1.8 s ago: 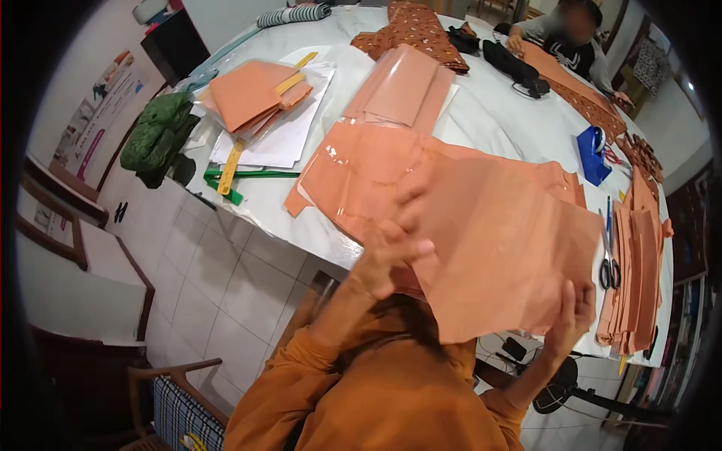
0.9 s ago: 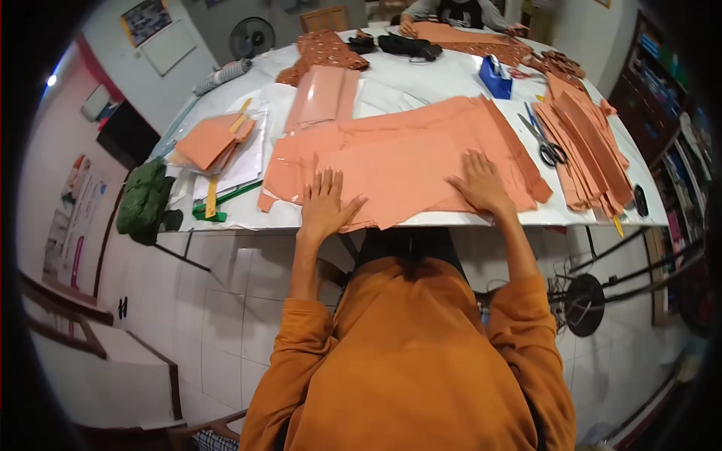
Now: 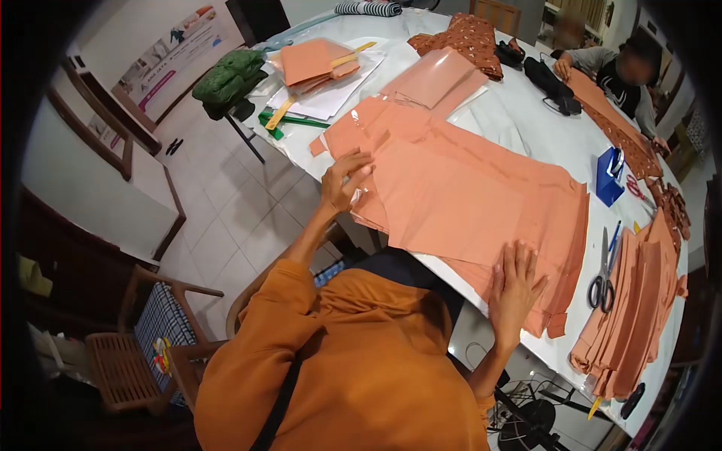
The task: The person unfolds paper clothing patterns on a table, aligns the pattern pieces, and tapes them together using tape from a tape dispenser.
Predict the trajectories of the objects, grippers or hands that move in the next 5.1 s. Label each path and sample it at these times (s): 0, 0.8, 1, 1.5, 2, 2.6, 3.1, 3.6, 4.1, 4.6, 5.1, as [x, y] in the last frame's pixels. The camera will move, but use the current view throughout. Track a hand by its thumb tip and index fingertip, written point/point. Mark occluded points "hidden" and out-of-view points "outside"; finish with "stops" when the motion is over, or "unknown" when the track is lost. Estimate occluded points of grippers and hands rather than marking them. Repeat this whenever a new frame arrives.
small orange paper short-sleeve pattern: [446, 205] [446, 205] [446, 205] [434, 201] [455, 181] [528, 116] stops
large taped orange paper bodice pattern with neckline: [519, 186] [519, 186] [519, 186] [519, 186] [519, 186] [519, 186] [466, 199] [465, 200] [464, 185] [454, 191] [451, 188]
left hand: [367, 175]/[368, 163] [369, 170]/[370, 165] [372, 171]/[372, 167] [374, 176]/[375, 168] [373, 174]/[374, 168] [374, 174]/[375, 169] [375, 159]/[371, 153] [352, 142]/[339, 121] [331, 96]/[329, 79] [388, 163]/[387, 128] [383, 154]/[379, 128]
right hand: [499, 267]/[510, 245] [519, 277]/[541, 254] [542, 292]/[565, 273] [490, 216]/[505, 175] [510, 175]/[516, 167] [558, 145]/[573, 130] [552, 249]/[571, 230] unknown

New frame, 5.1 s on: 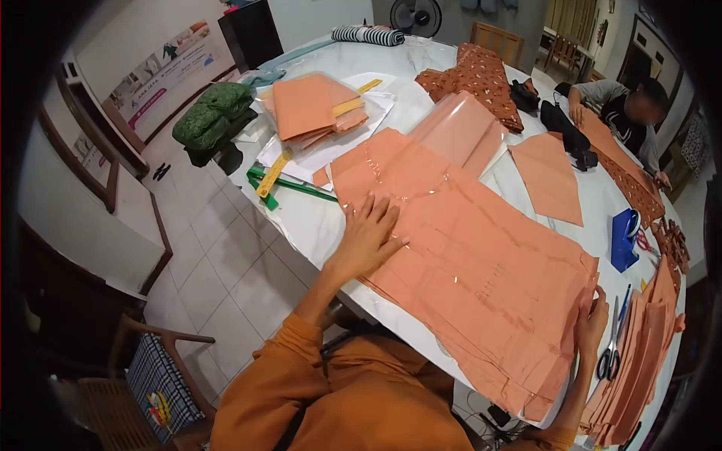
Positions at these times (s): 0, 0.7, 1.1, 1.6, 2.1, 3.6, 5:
large taped orange paper bodice pattern with neckline: [468, 265] [459, 266] [458, 265] [468, 266] [469, 264] [476, 269] [446, 261]
left hand: [402, 242]/[396, 208] outside outside [406, 226]/[403, 219] [346, 174]/[336, 168] [364, 206]/[361, 192] [356, 206]/[350, 211]
right hand: [585, 308]/[597, 287] [585, 305]/[596, 287] [583, 306]/[597, 285] [592, 303]/[601, 288] [594, 301]/[591, 308] [568, 307]/[580, 287] [472, 341]/[487, 307]

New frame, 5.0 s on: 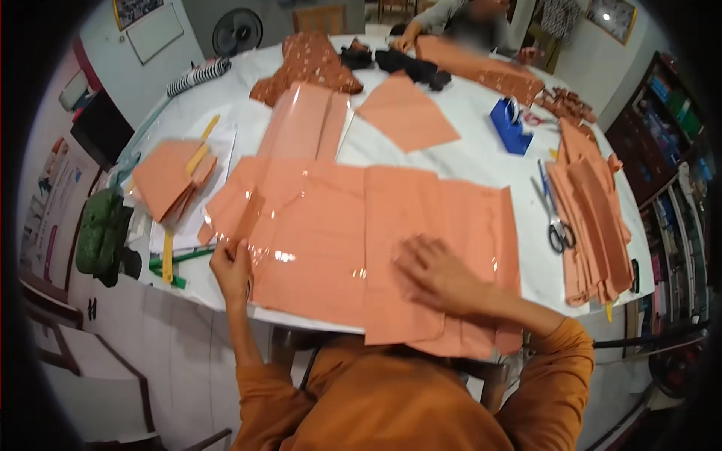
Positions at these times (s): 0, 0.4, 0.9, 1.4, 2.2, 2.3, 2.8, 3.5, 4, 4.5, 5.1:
large taped orange paper bodice pattern with neckline: [344, 242] [344, 246] [345, 244] [341, 236] [367, 238] [366, 238] [378, 248] [313, 88] [304, 119] [306, 128] [306, 128]
large taped orange paper bodice pattern with wide shoulder: [483, 237] [483, 237] [483, 237] [483, 237] [483, 237] [483, 237] [483, 237] [483, 237] [483, 237] [370, 247] [370, 249]
left hand: [242, 243]/[240, 251] [248, 239]/[246, 238] [251, 242]/[248, 241] [248, 243]/[242, 239] [245, 245]/[223, 224] [246, 242]/[216, 222] [214, 219]/[205, 192] [190, 134]/[178, 116] [183, 160]/[170, 136] [244, 220]/[230, 209] [206, 226]/[200, 217]
right hand: [409, 296]/[401, 260] [420, 334]/[421, 295] [400, 339]/[415, 296] [401, 334]/[410, 295] [499, 303]/[517, 277] [502, 305]/[521, 273] [554, 301]/[556, 283] [431, 116]/[425, 111] [472, 184]/[470, 162] [512, 249]/[520, 251] [538, 223]/[543, 225]

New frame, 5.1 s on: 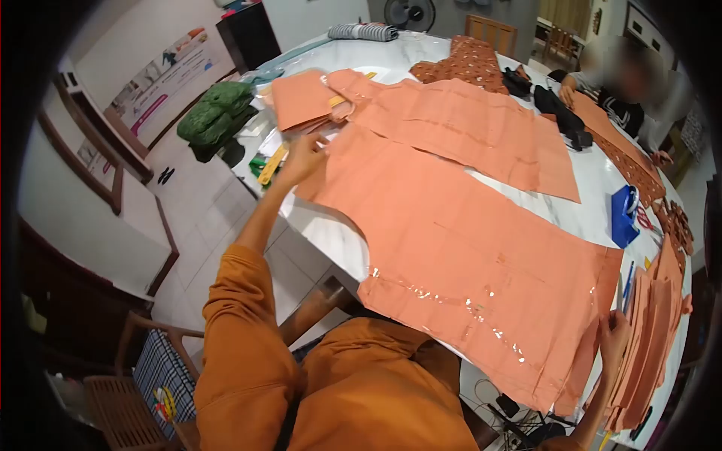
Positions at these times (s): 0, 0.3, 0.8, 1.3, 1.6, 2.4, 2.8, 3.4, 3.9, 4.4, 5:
large taped orange paper bodice pattern with wide shoulder: [463, 254] [459, 254] [463, 263] [509, 282] [508, 287] [470, 241] [448, 234] [465, 241] [469, 238] [462, 242] [508, 185]
left hand: [326, 156]/[323, 146] [422, 230]/[423, 188] [377, 213]/[375, 180] [358, 200]/[353, 179] [322, 182]/[314, 177] [412, 243]/[411, 199] [409, 243]/[405, 197] [422, 274]/[430, 234] [343, 173]/[335, 149] [328, 170]/[321, 142] [367, 112]/[370, 105]
right hand: [605, 317]/[608, 323] [557, 322]/[572, 295] [548, 345]/[566, 312] [582, 372]/[593, 352] [555, 368]/[579, 346] [510, 325]/[544, 303] [532, 331]/[563, 312] [571, 355]/[591, 341] [590, 344]/[610, 330] [602, 333]/[602, 330] [651, 291]/[653, 285]

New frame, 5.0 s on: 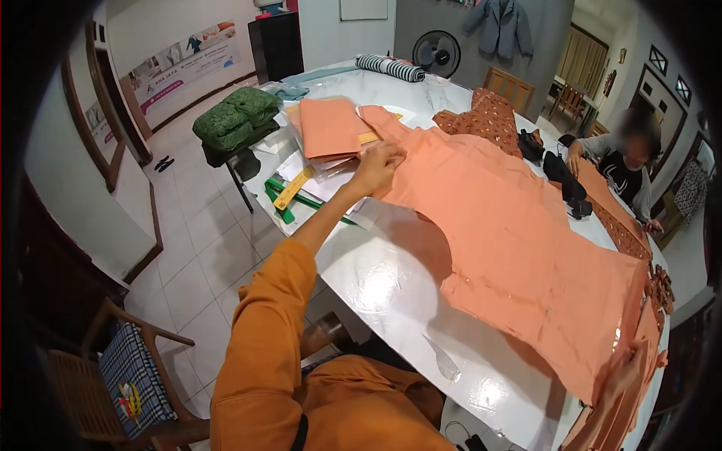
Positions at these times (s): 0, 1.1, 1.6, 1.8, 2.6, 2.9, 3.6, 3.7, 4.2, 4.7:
large taped orange paper bodice pattern with wide shoulder: [519, 254] [487, 235] stops
foldable orange paper long-sleeve pattern: [329, 127] [367, 89] [550, 323] [530, 333] [496, 317] [493, 318] [508, 336] [501, 333] [509, 341] [562, 297]
left hand: [398, 160]/[402, 153] [305, 78]/[318, 76] [507, 359]/[518, 356] [499, 348]/[500, 343] [439, 326]/[446, 298] [433, 325]/[445, 307] [425, 319]/[440, 299] [422, 310]/[436, 289] [469, 292]/[470, 247] [521, 200]/[519, 196]
right hand: [629, 350]/[631, 345] [592, 343]/[596, 333] [551, 355]/[556, 331] [522, 366]/[544, 340] [502, 368]/[525, 358] [493, 367]/[510, 363] [558, 433]/[558, 438] [559, 432]/[561, 436] [556, 436]/[558, 437] [604, 412]/[606, 413]

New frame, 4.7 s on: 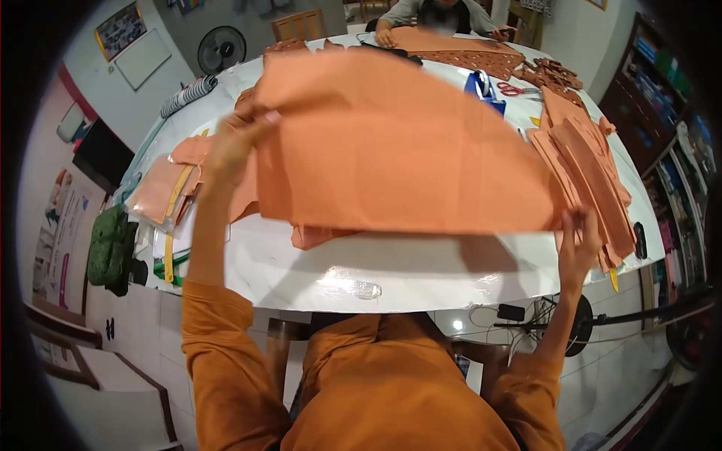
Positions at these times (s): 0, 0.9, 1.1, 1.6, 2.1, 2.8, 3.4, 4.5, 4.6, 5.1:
large taped orange paper bodice pattern with wide shoulder: [322, 237] [322, 237] [322, 237] [322, 237] [322, 237] [322, 237] [322, 237] [322, 237] [322, 237] [377, 170]
foldable orange paper long-sleeve pattern: [395, 152] [347, 207] [350, 222] [361, 221] [365, 229] [350, 221] [298, 210] [206, 176] [208, 172] [175, 180]
left hand: [277, 117]/[275, 116] [366, 334]/[384, 317] [424, 350]/[441, 326] [396, 294]/[390, 241] [367, 273]/[354, 238] [257, 225]/[238, 208] [224, 217]/[223, 215] [111, 228]/[101, 217] [118, 220]/[110, 208] [279, 237]/[278, 222]
right hand: [568, 212]/[571, 212] [494, 116]/[494, 122] [492, 172]/[502, 156] [494, 214]/[503, 172] [500, 217]/[506, 181] [494, 239]/[491, 203] [494, 214]/[484, 191] [273, 146]/[265, 130] [326, 149]/[324, 138] [494, 147]/[503, 144]

